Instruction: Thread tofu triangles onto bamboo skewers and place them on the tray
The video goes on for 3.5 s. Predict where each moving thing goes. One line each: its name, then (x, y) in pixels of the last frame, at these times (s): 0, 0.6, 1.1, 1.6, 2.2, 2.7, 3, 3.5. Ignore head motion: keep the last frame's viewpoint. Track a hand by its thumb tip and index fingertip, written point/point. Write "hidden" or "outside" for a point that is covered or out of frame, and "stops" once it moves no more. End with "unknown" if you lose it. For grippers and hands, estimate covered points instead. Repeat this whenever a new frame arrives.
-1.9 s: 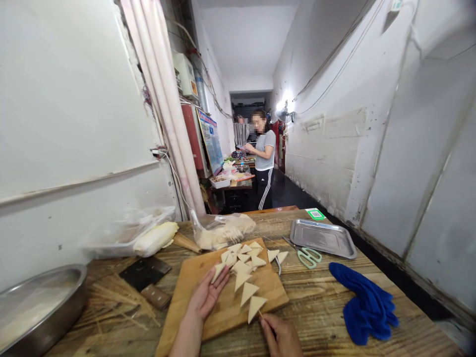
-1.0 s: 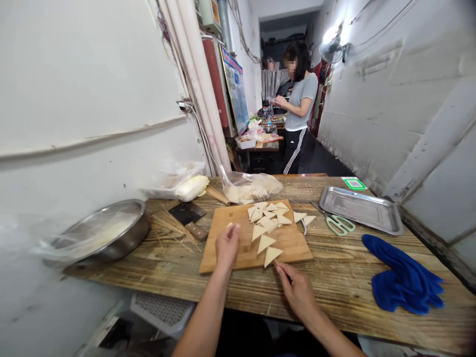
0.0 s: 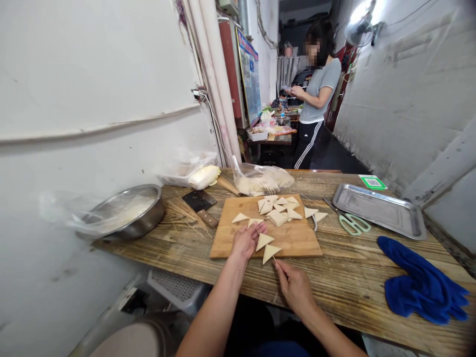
bamboo skewer with tofu triangles: (265, 242) (268, 239) (268, 238) (269, 235) stops
left hand: (258, 222)/(258, 223) (276, 237)/(276, 237) (270, 233)/(270, 232) (276, 241)/(276, 242) (282, 246)/(282, 246) (277, 239)/(277, 242) (266, 233)/(267, 232) (267, 235)/(268, 232)
right hand: (277, 265)/(270, 268) (280, 264)/(272, 260) (279, 265)/(271, 260) (280, 263)/(273, 257) (282, 263)/(274, 258) (282, 264)/(274, 261) (282, 265)/(273, 264) (281, 266)/(274, 274)

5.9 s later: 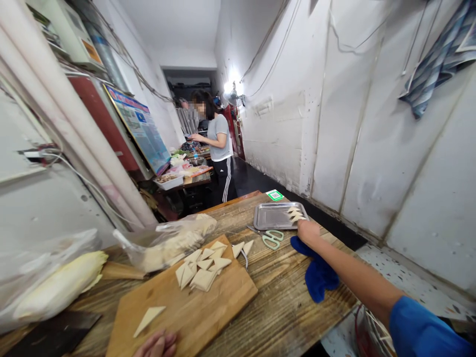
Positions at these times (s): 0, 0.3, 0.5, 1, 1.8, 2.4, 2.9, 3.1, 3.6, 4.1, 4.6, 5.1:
bamboo skewer: hidden hidden hidden hidden hidden hidden outside outside outside (228, 314) (220, 320) (215, 333)
tofu triangle: (150, 317) (150, 317) (150, 317) (150, 317) (150, 317) (150, 317) (150, 317) (150, 317) (150, 317) (153, 314) (172, 309) (189, 307)

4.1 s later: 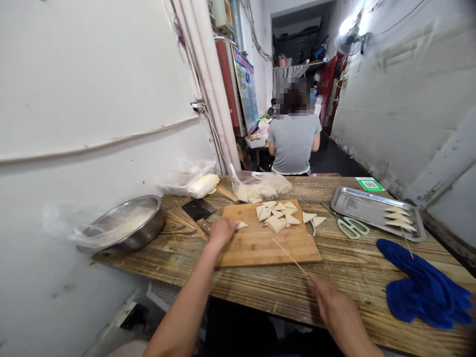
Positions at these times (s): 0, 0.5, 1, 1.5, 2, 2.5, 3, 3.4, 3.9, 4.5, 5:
bamboo skewer: (292, 259) (289, 258) (280, 263) (279, 263) (279, 262) (278, 261) (277, 261) (276, 260) (275, 259) (274, 256) (272, 251)
tofu triangle: (241, 225) (253, 229) (262, 235) (262, 234) (263, 236) (265, 237) stops
left hand: (238, 222)/(232, 223) (256, 229)/(251, 225) (258, 232)/(260, 231) (259, 232)/(261, 232) (260, 232)/(262, 231) (262, 233)/(263, 232) (263, 233)/(264, 232) stops
right hand: (321, 289)/(306, 274) (313, 287)/(301, 271) (296, 290)/(288, 276) (295, 289)/(287, 275) (295, 289)/(286, 275) (294, 288)/(286, 275) (291, 287)/(283, 273) (287, 284)/(281, 273) (287, 282)/(279, 272) (284, 277)/(277, 267) (278, 264)/(273, 261)

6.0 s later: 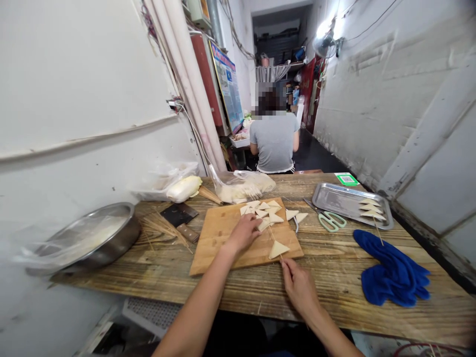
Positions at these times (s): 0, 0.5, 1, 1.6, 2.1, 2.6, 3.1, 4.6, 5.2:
bamboo skewer: (280, 255) (281, 255) (281, 254) (257, 255) (251, 257) stops
tofu triangle: (278, 249) (279, 249) (279, 248) (260, 258) (254, 263) stops
tofu triangle: (264, 224) (263, 225) (250, 220) (230, 225) (235, 232) (236, 233) (238, 234) (241, 238) (241, 238)
left hand: (262, 233)/(266, 222) (264, 222)/(267, 220) (254, 221)/(254, 217) (225, 223)/(229, 219) (233, 229)/(236, 227) (234, 229)/(236, 229) (236, 230)/(237, 229) (240, 233)/(242, 232) (241, 234)/(243, 232)
right hand: (285, 263)/(280, 262) (285, 264)/(280, 262) (285, 264)/(280, 261) (269, 274)/(262, 271) (264, 280)/(257, 275) (264, 282)/(256, 277) (263, 282)/(255, 276) (260, 278)/(252, 279) (260, 277)/(253, 272)

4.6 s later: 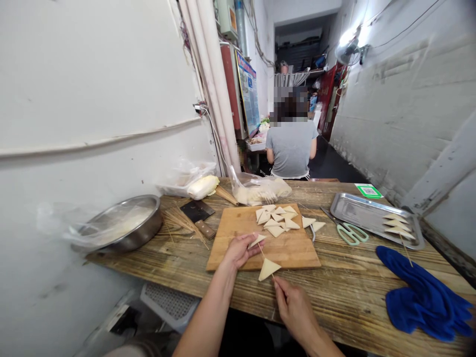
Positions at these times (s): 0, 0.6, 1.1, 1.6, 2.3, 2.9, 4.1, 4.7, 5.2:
bamboo skewer: (267, 264) (267, 262) (265, 260) (266, 259) (291, 254) (304, 256) (267, 262) stops
tofu triangle: (269, 268) (268, 265) (267, 262) (267, 261) (292, 256) (305, 258) (269, 265) stops
tofu triangle: (257, 240) (258, 240) (257, 240) (260, 240) (287, 243) (300, 245) (263, 251) stops
tofu triangle: (276, 231) (276, 231) (276, 231) (276, 231) (276, 231) (279, 232) (242, 225) (254, 233) (254, 233)
left hand: (257, 235)/(259, 235) (257, 236)/(259, 235) (257, 236)/(259, 235) (259, 236)/(262, 235) (267, 233)/(268, 235) (275, 235)/(276, 233) (244, 222)/(248, 224) (252, 231)/(253, 230) (252, 229)/(256, 230)
right hand: (277, 283)/(268, 283) (276, 282)/(268, 276) (274, 280)/(268, 272) (275, 277)/(268, 269) (300, 274)/(293, 267) (312, 274)/(304, 268) (278, 281)/(269, 277) stops

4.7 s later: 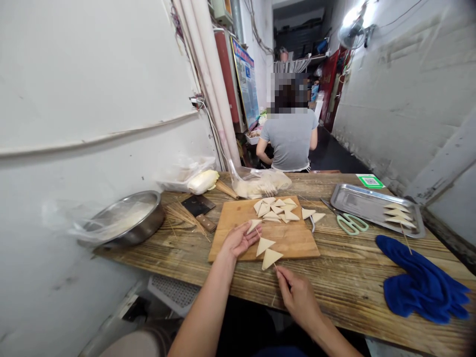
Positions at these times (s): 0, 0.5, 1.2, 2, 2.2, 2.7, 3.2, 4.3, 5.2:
bamboo skewer: (269, 255) (268, 253) (268, 254) (267, 253) (266, 253) (266, 253) (266, 252) (266, 252) (346, 217)
tofu triangle: (271, 258) (270, 256) (270, 257) (269, 257) (268, 257) (269, 258) (268, 259) (267, 256) (349, 222)
tofu triangle: (264, 245) (263, 244) (264, 244) (263, 244) (263, 244) (262, 246) (262, 246) (261, 244) (343, 211)
tofu triangle: (254, 225) (253, 224) (254, 225) (256, 226) (256, 226) (257, 230) (259, 231) (259, 233) (338, 201)
left hand: (252, 223)/(253, 222) (252, 221)/(255, 222) (252, 222)/(255, 222) (254, 222)/(256, 223) (254, 222)/(257, 221) (255, 226)/(257, 224) (257, 228)/(258, 227) (258, 230)/(261, 229) (254, 232)/(252, 228)
right hand: (279, 274)/(271, 269) (279, 273)/(270, 268) (279, 273)/(271, 267) (278, 273)/(270, 267) (278, 274)/(269, 268) (277, 274)/(269, 269) (276, 273)/(269, 270) (275, 271)/(269, 265) (357, 236)/(356, 240)

